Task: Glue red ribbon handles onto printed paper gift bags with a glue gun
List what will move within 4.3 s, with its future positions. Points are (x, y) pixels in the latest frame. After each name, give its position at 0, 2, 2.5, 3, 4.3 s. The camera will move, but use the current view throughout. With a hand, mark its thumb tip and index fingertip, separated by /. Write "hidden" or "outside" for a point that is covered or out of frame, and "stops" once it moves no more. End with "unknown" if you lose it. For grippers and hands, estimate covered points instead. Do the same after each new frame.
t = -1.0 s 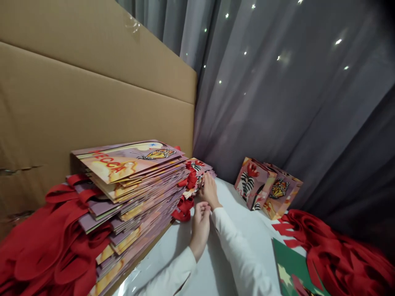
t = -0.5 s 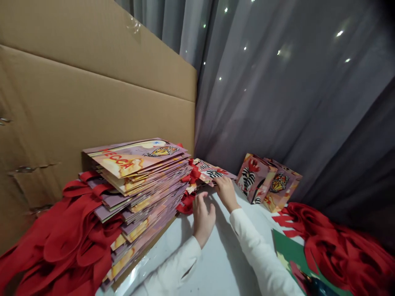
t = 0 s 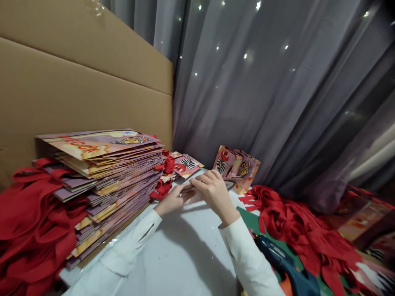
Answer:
printed paper gift bag: (201, 182) (215, 221) (199, 186) (211, 175) (218, 162)
printed paper gift bag: hidden hidden hidden (184, 165) (191, 157)
left hand: (197, 193)/(196, 187) (184, 180)/(191, 177) (166, 172)/(178, 170) (185, 184)/(188, 188) (184, 186)/(183, 186)

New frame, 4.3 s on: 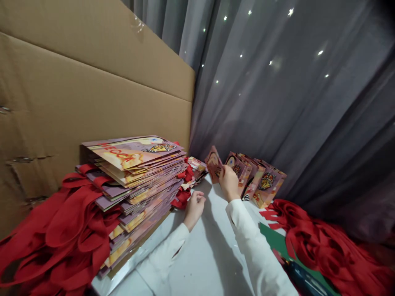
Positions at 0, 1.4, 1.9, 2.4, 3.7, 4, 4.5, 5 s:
printed paper gift bag: (214, 165) (227, 223) (226, 215) (224, 206) (231, 169) stops
left hand: (204, 194)/(203, 195) (201, 186)/(206, 190) unknown

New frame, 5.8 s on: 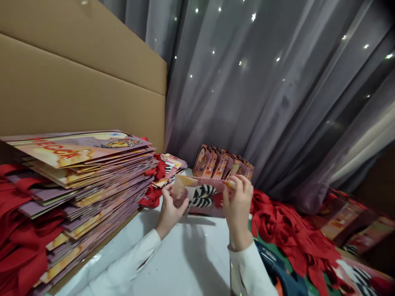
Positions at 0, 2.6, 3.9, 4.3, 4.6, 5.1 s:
printed paper gift bag: (204, 196) (209, 235) hidden hidden (206, 242) (197, 184)
left hand: (188, 199)/(175, 187) (187, 193)/(185, 203) unknown

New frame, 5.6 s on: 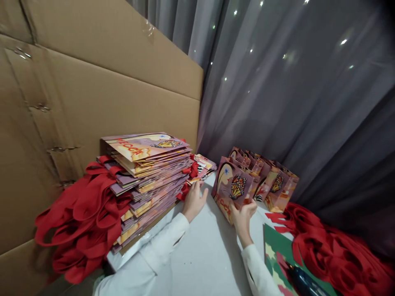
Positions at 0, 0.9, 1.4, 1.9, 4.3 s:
printed paper gift bag: (233, 189) (221, 161) stops
printed paper gift bag: (205, 164) (210, 154) (214, 147) (242, 210) (242, 226)
left hand: (206, 189)/(205, 185) (199, 185)/(204, 187) (200, 184)/(199, 178) (225, 206)/(210, 184) (223, 212)/(221, 186)

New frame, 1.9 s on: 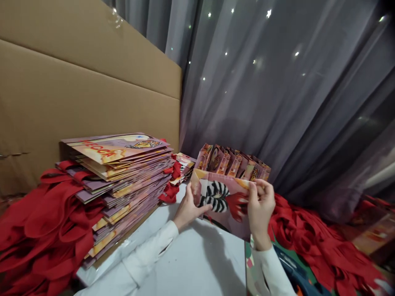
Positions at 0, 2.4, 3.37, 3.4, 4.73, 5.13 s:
printed paper gift bag: (222, 201) (224, 217) (217, 202) (215, 196) (217, 175) (217, 175)
left hand: (207, 200)/(192, 182) (205, 207)/(203, 183) (190, 192)/(194, 185) (189, 189)/(192, 183) (177, 183)/(175, 181) (176, 185)/(175, 183)

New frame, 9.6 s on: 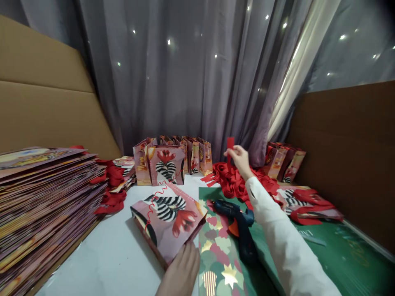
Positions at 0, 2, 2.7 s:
printed paper gift bag: (169, 220) (163, 198) (169, 197)
red ribbon handle: (230, 155) (190, 278) (190, 279)
right hand: (228, 146)/(228, 151) (175, 226)/(174, 232) (176, 226)/(176, 229)

